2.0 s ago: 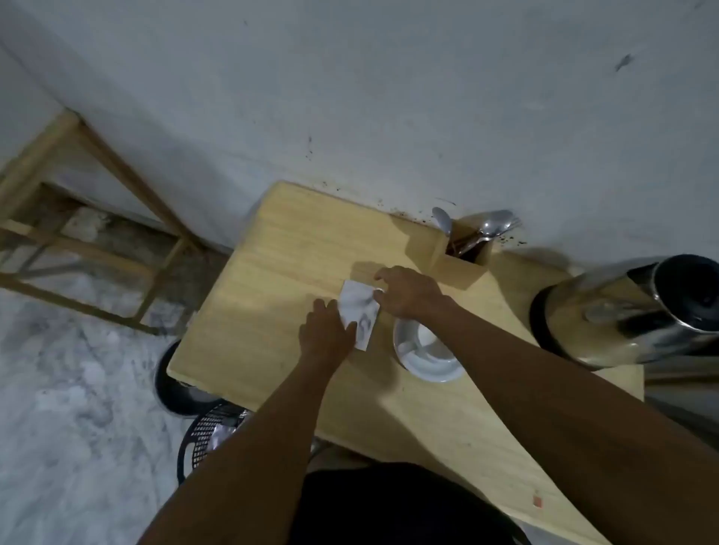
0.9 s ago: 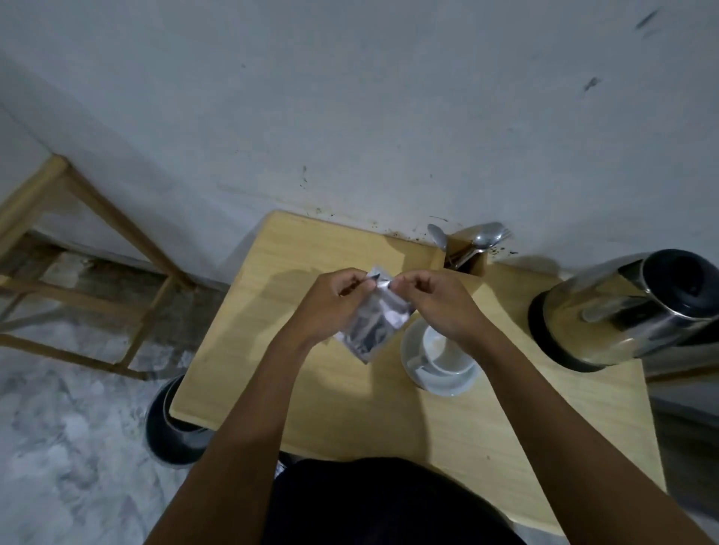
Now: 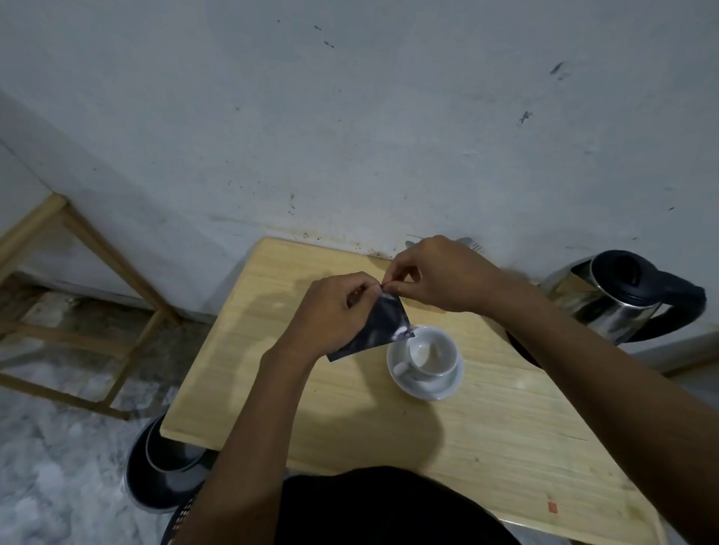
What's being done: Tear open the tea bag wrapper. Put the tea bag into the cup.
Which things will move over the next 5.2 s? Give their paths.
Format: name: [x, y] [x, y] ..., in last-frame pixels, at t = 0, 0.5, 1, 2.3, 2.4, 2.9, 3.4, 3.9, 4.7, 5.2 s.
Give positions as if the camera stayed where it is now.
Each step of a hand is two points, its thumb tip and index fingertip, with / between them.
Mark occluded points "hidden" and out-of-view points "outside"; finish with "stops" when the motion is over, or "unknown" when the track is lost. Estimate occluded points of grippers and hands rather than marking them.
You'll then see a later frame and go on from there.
silver foil tea sachet: [374, 324] [372, 323] [371, 315] [355, 305] [340, 311] [328, 334] [349, 329] [424, 331] [460, 350] [451, 336]
narrow silver foil strip: hidden hidden hidden [407, 282] [426, 287] [362, 334] hidden hidden [368, 322] [368, 322]
left hand: [377, 286]/[385, 294] [369, 270]/[382, 287] [374, 266]/[384, 281] [350, 278]/[363, 282] [334, 279]/[347, 283] [322, 308]/[334, 311] [342, 303]/[353, 308] [415, 307]/[409, 324] [418, 335]/[411, 338] [402, 363]/[390, 374]
right hand: [382, 285]/[382, 285] [382, 273]/[383, 274] [388, 277]/[385, 273] [437, 286]/[435, 279] [453, 286]/[449, 277] [369, 314]/[368, 312] [393, 311]/[385, 309] [444, 337]/[455, 315] [468, 366]/[461, 366] [467, 358]/[471, 342]

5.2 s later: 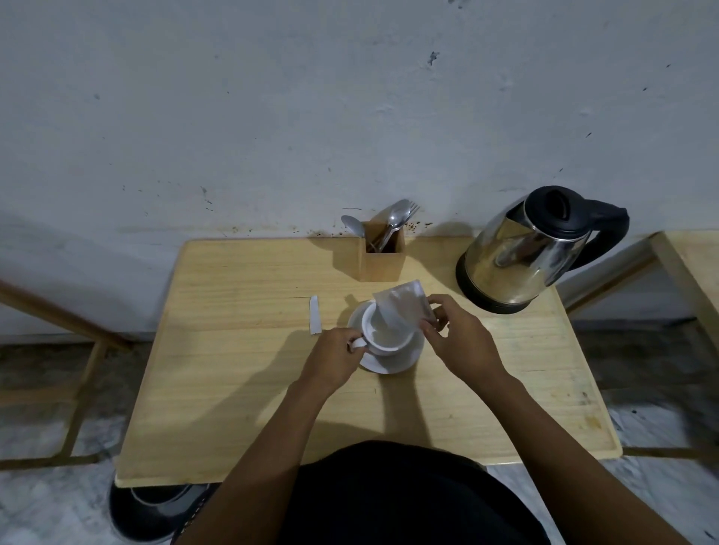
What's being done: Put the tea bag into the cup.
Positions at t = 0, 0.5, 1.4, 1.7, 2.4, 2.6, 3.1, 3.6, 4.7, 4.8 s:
left hand: [361, 344]/[351, 358] [359, 340]/[357, 346] [369, 313]/[371, 312] [369, 311]/[374, 317] [373, 304]/[373, 300] [373, 297]/[376, 296] [375, 297]/[377, 295] [378, 297]/[380, 296] [382, 298]/[385, 297] [383, 298]/[386, 298]
right hand: [422, 325]/[423, 308] [432, 314]/[427, 309] [416, 306]/[415, 302] [417, 298]/[415, 296] [411, 302]/[413, 301] [404, 305]/[406, 302] [413, 304]/[412, 300] [416, 300]/[416, 296] [414, 303]/[411, 299] [419, 299]/[415, 296]

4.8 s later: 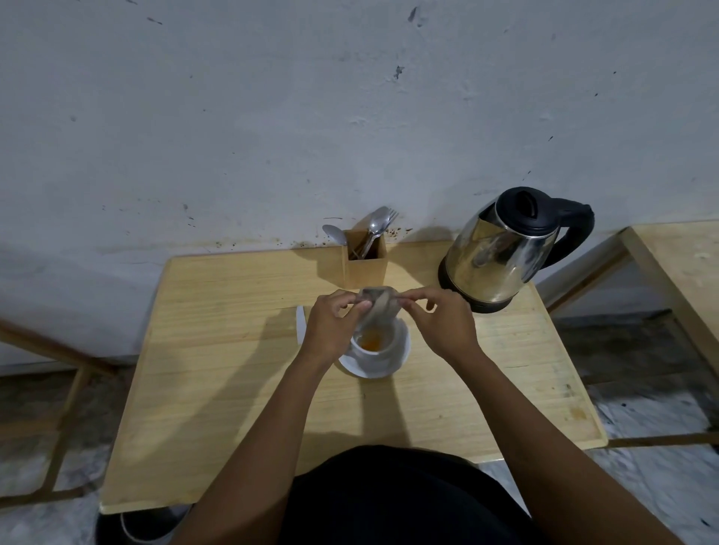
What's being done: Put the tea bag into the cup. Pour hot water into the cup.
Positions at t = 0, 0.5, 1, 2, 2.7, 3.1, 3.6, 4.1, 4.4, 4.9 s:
silver foil tea sachet: [377, 309] [380, 312] [381, 311] [383, 311] [321, 309] [304, 333] stops
left hand: [366, 302]/[369, 302] [366, 303]/[369, 303] [363, 304]/[366, 304] [354, 292]/[359, 293] [308, 311]/[312, 327] [297, 333]/[296, 336] [310, 355]/[306, 346] [353, 332]/[354, 331] stops
right hand: [401, 302]/[397, 299] [401, 301]/[399, 300] [403, 306]/[401, 305] [415, 305]/[413, 304] [371, 346]/[386, 305] [359, 354]/[375, 314] [362, 352]/[376, 309] [434, 302]/[436, 291] [521, 261]/[515, 253] [565, 197]/[558, 199]

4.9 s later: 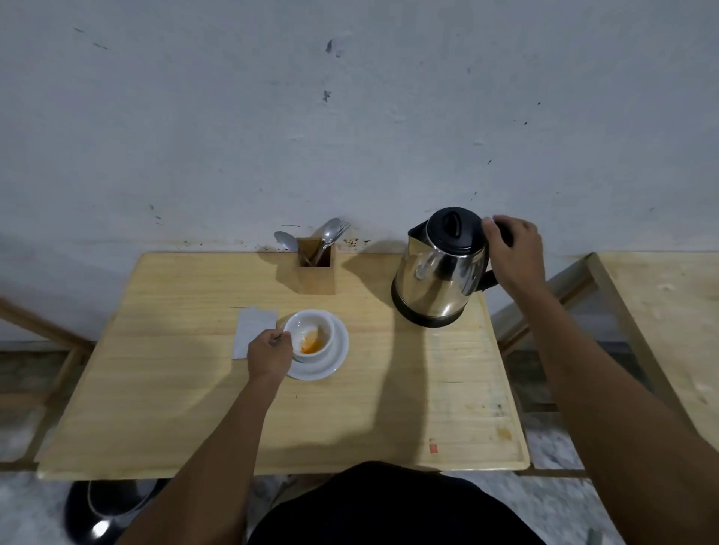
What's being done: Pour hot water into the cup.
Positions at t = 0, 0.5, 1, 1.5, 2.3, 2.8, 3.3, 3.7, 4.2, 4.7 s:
steel electric kettle with black handle: [442, 269] [440, 268] [441, 268] [435, 269] [405, 309] [394, 319] [396, 320] [400, 316] stops
right hand: [487, 219]/[490, 221] [490, 208]/[493, 247] [493, 220]/[515, 248] [480, 213]/[501, 245] [374, 245]/[424, 252] [343, 282]/[367, 270] [336, 286]/[366, 275] [341, 282]/[370, 270] [343, 283]/[373, 271] [347, 280]/[377, 270]

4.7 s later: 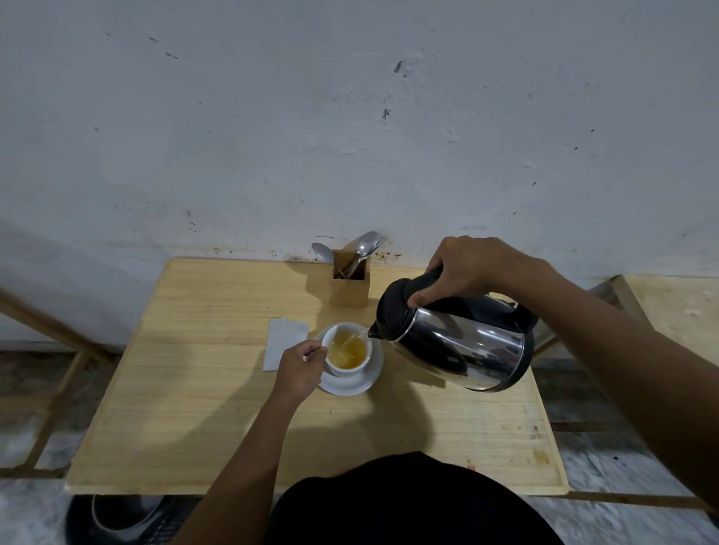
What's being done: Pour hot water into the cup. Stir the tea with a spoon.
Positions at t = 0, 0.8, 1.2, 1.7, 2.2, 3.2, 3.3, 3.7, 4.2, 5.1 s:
steel electric kettle with black handle: [454, 336] [452, 331] [443, 330] [462, 302] [487, 281] [477, 287] [476, 287] [484, 284] stops
metal spoon: [327, 255] [327, 255] [327, 255] [327, 255] [327, 255] [327, 255] [327, 255] [327, 255] [327, 257] [346, 245]
right hand: [405, 298]/[429, 288] [413, 292]/[433, 286] [445, 291]/[457, 288] [514, 249]/[519, 274] [548, 234]/[547, 254] [561, 230]/[552, 269] [568, 234]/[545, 268] [524, 241]/[523, 237] [355, 266]/[350, 273] [343, 243]/[347, 252]

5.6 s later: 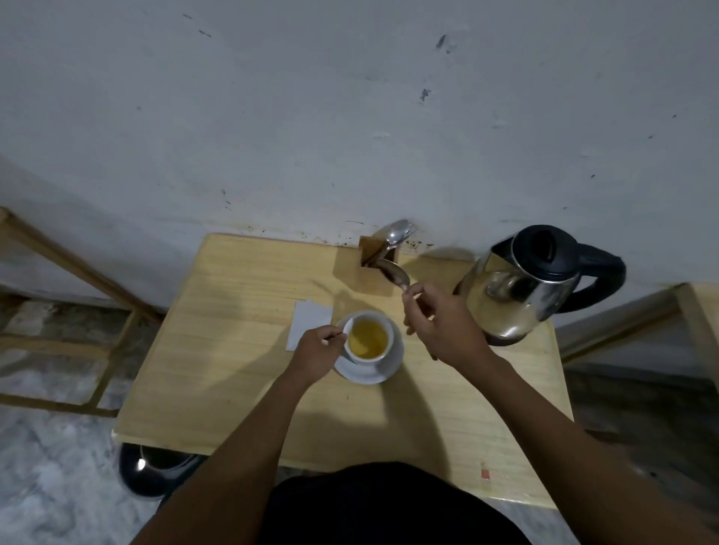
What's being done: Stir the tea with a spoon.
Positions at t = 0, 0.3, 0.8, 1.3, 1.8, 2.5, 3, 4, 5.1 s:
metal spoon: [406, 288] [403, 324] [384, 337] [372, 338] [371, 336] [375, 327] [373, 328] [398, 339] [397, 335]
right hand: [404, 297]/[406, 302] [414, 336]/[405, 327] [409, 341]/[405, 333] [391, 329]/[392, 333] [380, 323]/[391, 327] [383, 313]/[388, 315] [381, 314]/[389, 317] [425, 365]/[420, 353] [422, 361]/[418, 351]

